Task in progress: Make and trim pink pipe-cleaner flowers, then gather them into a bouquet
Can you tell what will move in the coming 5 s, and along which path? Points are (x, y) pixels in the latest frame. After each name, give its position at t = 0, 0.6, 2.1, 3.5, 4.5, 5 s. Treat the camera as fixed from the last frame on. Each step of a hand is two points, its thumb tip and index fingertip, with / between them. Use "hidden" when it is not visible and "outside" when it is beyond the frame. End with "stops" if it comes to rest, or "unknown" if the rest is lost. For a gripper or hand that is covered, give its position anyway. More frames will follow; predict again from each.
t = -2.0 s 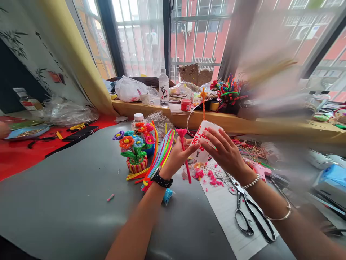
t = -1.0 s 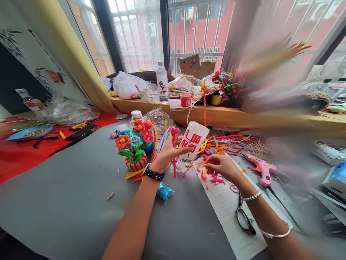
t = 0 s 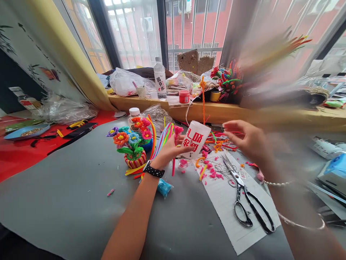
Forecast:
white plastic cup with red characters: (195, 140) (195, 142) (187, 136) (186, 136) (187, 136) (191, 139)
left hand: (194, 150)/(192, 139) (194, 152)/(191, 141) (190, 144)/(184, 136) (189, 144)/(185, 135) (189, 144)/(184, 135) (192, 147)/(188, 138)
right hand: (223, 137)/(219, 131) (211, 171)/(209, 173) (208, 172)/(200, 175) (199, 175)/(195, 176) (217, 180)/(212, 183) (218, 150)/(216, 150)

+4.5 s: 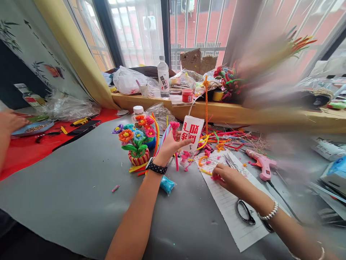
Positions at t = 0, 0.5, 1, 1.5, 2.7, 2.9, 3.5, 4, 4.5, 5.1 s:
white plastic cup with red characters: (191, 134) (195, 137) (199, 141) (192, 136) (190, 133) (190, 133) (190, 132) (191, 134) (192, 135) (198, 140)
left hand: (194, 142)/(188, 133) (196, 145)/(191, 136) (199, 149)/(194, 137) (193, 142)/(187, 132) (192, 141)/(187, 132) (191, 141)/(188, 132) (192, 140)/(187, 132) (195, 141)/(187, 131) (195, 143)/(189, 133) (199, 148)/(193, 137)
right hand: (219, 178)/(215, 181) (222, 148)/(219, 149) (219, 121)/(215, 119) (213, 155)/(213, 152) (204, 157)/(201, 159) (191, 168)/(186, 170) (202, 167)/(199, 170) (215, 175)/(212, 179) (228, 169)/(226, 173) (225, 159)/(222, 161)

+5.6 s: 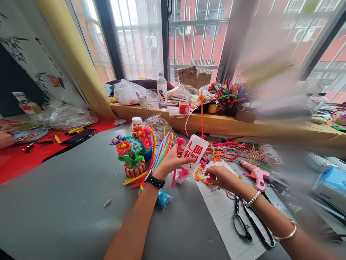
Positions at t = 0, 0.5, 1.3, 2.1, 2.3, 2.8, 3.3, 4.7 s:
white plastic cup with red characters: (195, 152) (193, 151) (199, 157) (194, 146) (195, 144) (213, 133) hidden (222, 129)
left hand: (195, 161)/(189, 150) (195, 160)/(188, 148) (198, 166)/(196, 154) (194, 152)/(191, 144) (194, 150)/(189, 143) (188, 145)/(184, 145) (189, 146)/(187, 152) (188, 144)/(185, 153)
right hand: (211, 179)/(207, 180) (219, 167)/(216, 169) (208, 141)/(207, 142) (204, 153)/(205, 150) (190, 168)/(192, 158) (210, 149)/(212, 145) unknown

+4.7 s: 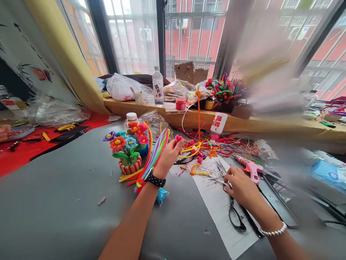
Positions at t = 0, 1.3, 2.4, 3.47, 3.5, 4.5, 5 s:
pink pipe-cleaner flower: (177, 147) (205, 162) (198, 161) (197, 148) (197, 148) (203, 152) (201, 150)
small metal scissors: (223, 183) (223, 175) (210, 180) (211, 182) (210, 182) (207, 195) (207, 193)
left hand: (185, 140)/(182, 148) (218, 171)/(213, 169) (198, 149)/(205, 149) (202, 151)/(198, 149) (202, 151)/(198, 149) (209, 156)/(206, 156) (205, 153)/(203, 153)
right hand: (228, 184)/(225, 185) (213, 177)/(217, 168) (206, 187)/(206, 194) (208, 187)/(205, 202) (209, 190)/(204, 203) (210, 207)/(204, 219) (206, 204)/(206, 220)

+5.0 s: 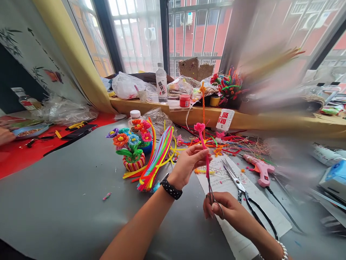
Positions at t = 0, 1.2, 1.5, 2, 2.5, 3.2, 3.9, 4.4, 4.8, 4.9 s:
small metal scissors: (211, 193) (209, 199) (209, 199) (209, 194) (211, 188) stops
left hand: (209, 151)/(207, 150) (208, 150)/(207, 152) (209, 152)/(208, 154) (206, 148)/(204, 149) (199, 144)/(200, 144) (213, 152)/(215, 154) (208, 149)/(210, 151) (212, 152)/(214, 152) (209, 151)/(211, 152) (208, 150)/(210, 152)
right hand: (210, 205)/(210, 221) (209, 209)/(209, 224) (211, 210)/(210, 224) (210, 203)/(213, 221) (209, 196)/(215, 216) (218, 207)/(214, 217) (213, 198)/(212, 217) (219, 202)/(210, 217) (214, 198)/(212, 220) (214, 197)/(211, 220)

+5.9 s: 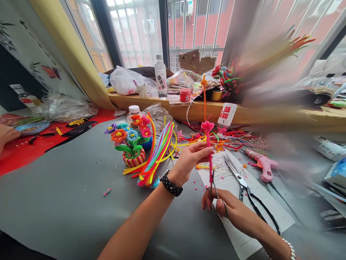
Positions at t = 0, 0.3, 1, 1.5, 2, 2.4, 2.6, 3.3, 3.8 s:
pink pipe-cleaner flower: (209, 150) (212, 153) (208, 151) (201, 150) (206, 155) (209, 159) (207, 156) (206, 155) (210, 160)
left hand: (214, 149)/(216, 146) (218, 153)/(218, 152) (210, 145)/(214, 146) (202, 140)/(204, 141) (208, 143)/(210, 145) (214, 147)/(216, 150) (210, 144)/(212, 147) (209, 144)/(211, 146) (215, 148)/(218, 152)
right hand: (219, 200)/(209, 211) (217, 198)/(210, 212) (210, 196)/(214, 215) (204, 195)/(215, 219) (214, 205)/(205, 214) (214, 204)/(211, 217) (210, 199)/(214, 218) (219, 200)/(210, 214) (214, 196)/(213, 215)

